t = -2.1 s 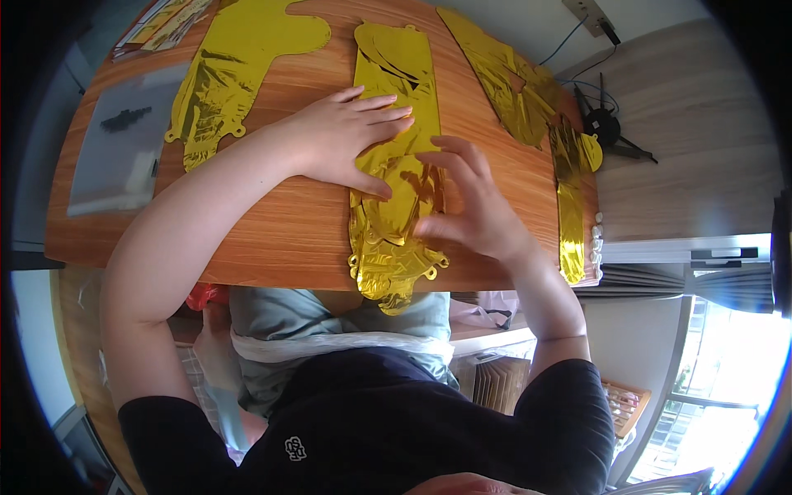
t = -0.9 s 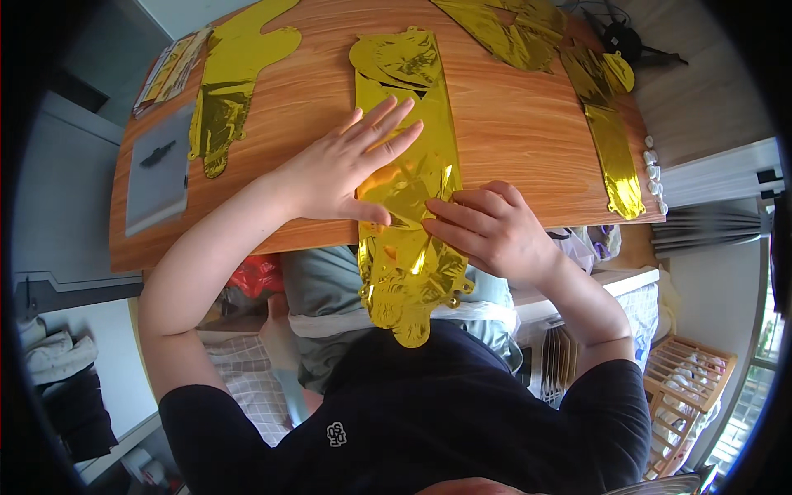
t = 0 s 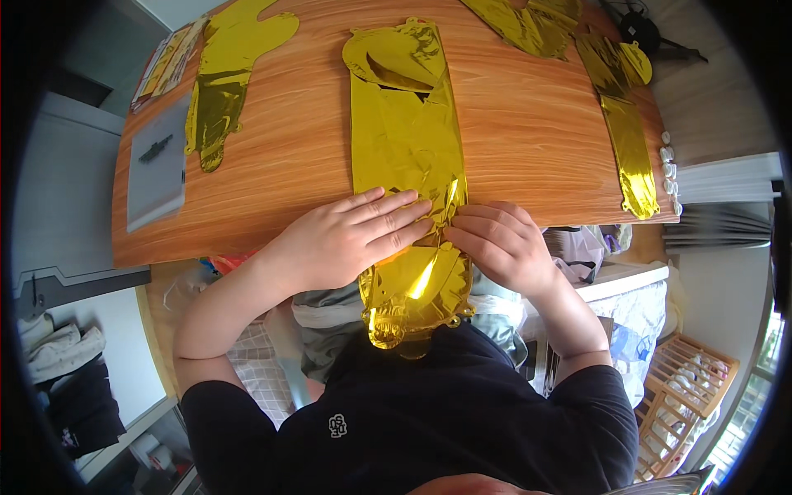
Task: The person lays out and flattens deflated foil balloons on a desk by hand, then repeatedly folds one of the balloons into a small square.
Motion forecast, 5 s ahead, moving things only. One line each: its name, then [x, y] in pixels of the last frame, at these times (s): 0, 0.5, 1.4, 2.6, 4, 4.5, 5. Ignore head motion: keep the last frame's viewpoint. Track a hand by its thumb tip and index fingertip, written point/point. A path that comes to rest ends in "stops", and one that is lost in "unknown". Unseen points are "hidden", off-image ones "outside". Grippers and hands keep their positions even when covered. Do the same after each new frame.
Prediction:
gold foil balloon: [411, 179] [410, 181] [412, 181] [401, 130] [404, 131] [405, 129] [398, 120]
left hand: [382, 245]/[422, 221] [384, 248]/[422, 221] [379, 243]/[424, 210] [361, 214]/[332, 137] [400, 255]/[398, 219] [401, 259]/[398, 220] [370, 251]/[356, 209]
right hand: [468, 247]/[451, 230] [464, 253]/[444, 235] [458, 255]/[441, 234] [443, 185]/[452, 152] [466, 213]/[480, 177] [486, 201]/[481, 159] [401, 209]/[379, 158]

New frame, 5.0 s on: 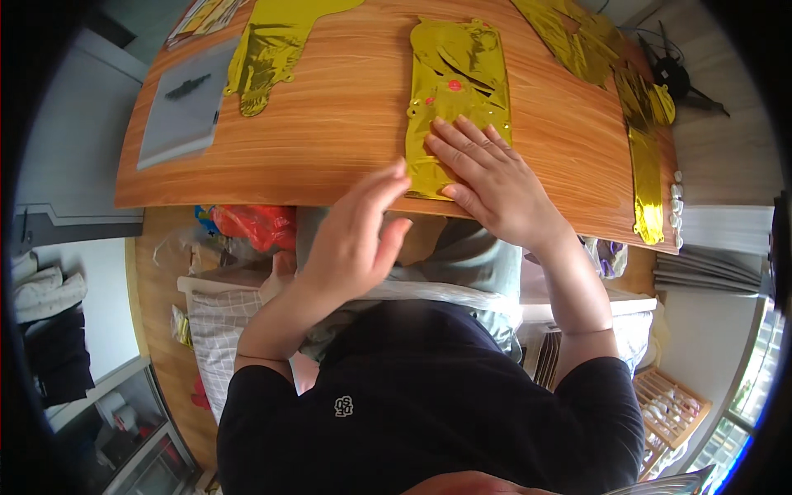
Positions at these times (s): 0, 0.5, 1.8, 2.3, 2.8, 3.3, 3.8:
gold foil balloon: [459, 106] [459, 108] [462, 153] [458, 169] [454, 178] [455, 180] [458, 140]
left hand: [410, 225]/[409, 179] [376, 225]/[395, 190] [403, 218]/[440, 168] [395, 226]/[435, 172] [400, 213]/[430, 183] [406, 217]/[433, 186] [426, 197]/[420, 172]
right hand: [445, 190]/[432, 138] [445, 186]/[431, 138] [488, 287]/[489, 174] [510, 236]/[501, 179] [497, 225]/[487, 198] [491, 226]/[488, 203] [503, 186]/[519, 146]

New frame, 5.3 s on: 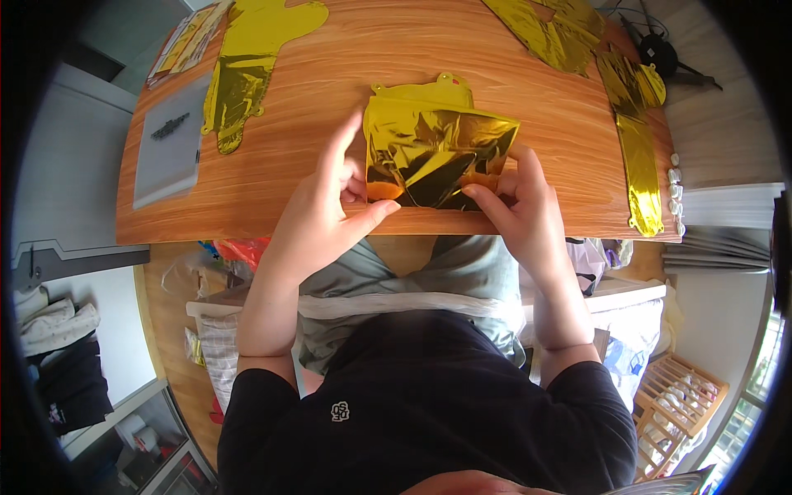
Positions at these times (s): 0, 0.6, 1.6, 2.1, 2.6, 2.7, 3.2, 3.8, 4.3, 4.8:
gold foil balloon: [431, 146] [428, 143] [423, 144] [422, 146] [396, 145] [393, 146] [398, 148] [408, 145] [419, 142] [425, 142]
left hand: [388, 204]/[363, 126] [374, 204]/[377, 164] [411, 246]/[409, 201] [410, 245]/[407, 201] [354, 225]/[341, 183] [344, 219]/[343, 185] [343, 247]/[355, 197] [357, 262]/[366, 205] [409, 173]/[387, 169] [449, 191]/[466, 125]
right hand: [473, 192]/[491, 156] [465, 175]/[502, 112] [483, 194]/[499, 153] [478, 195]/[496, 154] [425, 158]/[416, 101] [406, 160]/[391, 106] [397, 177]/[374, 125] unknown

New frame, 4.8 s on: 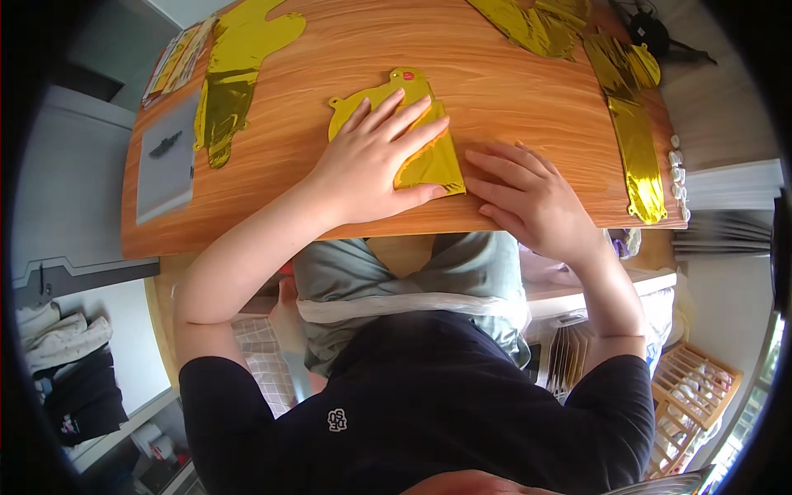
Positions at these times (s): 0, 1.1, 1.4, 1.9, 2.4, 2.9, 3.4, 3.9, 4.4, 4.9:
gold foil balloon: [406, 142] [407, 144] [408, 144] [407, 144] [403, 146] [403, 139] [407, 173] [421, 183] [437, 166] [423, 162]
left hand: [435, 190]/[447, 121] [430, 213]/[443, 123] [436, 214]/[444, 125] [441, 216]/[448, 128] [438, 225]/[446, 137] [433, 187]/[405, 76] [381, 279]/[421, 227] [376, 246]/[390, 207] [342, 163]/[341, 151] [399, 116]/[404, 60]
right hand: [490, 207]/[477, 177] [478, 229]/[463, 199] [473, 145]/[462, 119] [473, 130]/[457, 111] [466, 141]/[443, 116] [465, 159]/[448, 122] [464, 250]/[441, 216] [479, 220]/[467, 206] [505, 168]/[507, 114] [459, 118]/[464, 73]

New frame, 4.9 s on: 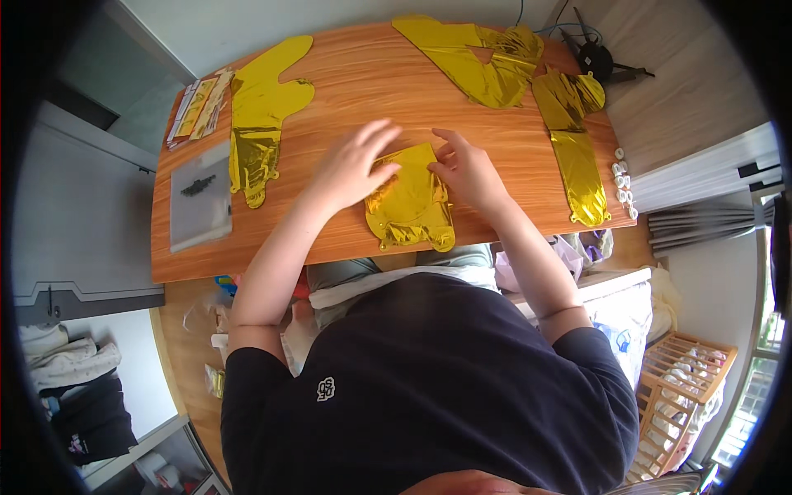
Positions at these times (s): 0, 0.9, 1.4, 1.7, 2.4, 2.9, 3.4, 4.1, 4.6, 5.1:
left hand: [390, 169]/[392, 126] [415, 192]/[417, 147] [418, 197]/[418, 153] [421, 197]/[419, 153] [401, 162]/[416, 138] [416, 175]/[430, 149] [418, 176]/[430, 145] [420, 198]/[431, 146] unknown
right hand: [434, 166]/[436, 131] [430, 156]/[423, 121] [444, 177]/[433, 166] [449, 181]/[435, 169] [443, 178]/[436, 170] [440, 174]/[432, 167] [445, 178]/[433, 172] [447, 189]/[433, 181] stops

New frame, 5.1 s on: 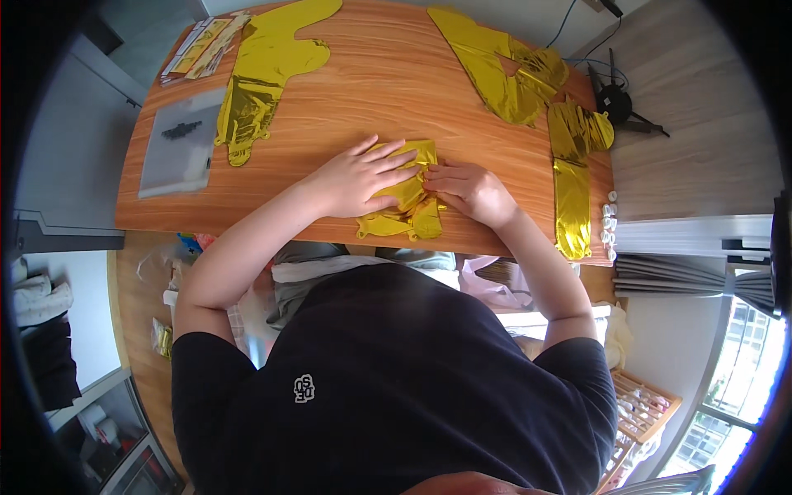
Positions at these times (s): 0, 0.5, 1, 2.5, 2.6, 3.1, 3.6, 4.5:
right hand: [437, 194]/[431, 185] [425, 186]/[427, 175] [419, 186]/[422, 175] [420, 232]/[409, 221] [421, 219]/[413, 208] [418, 185]/[418, 179] [414, 183]/[413, 176] [414, 180]/[414, 174]

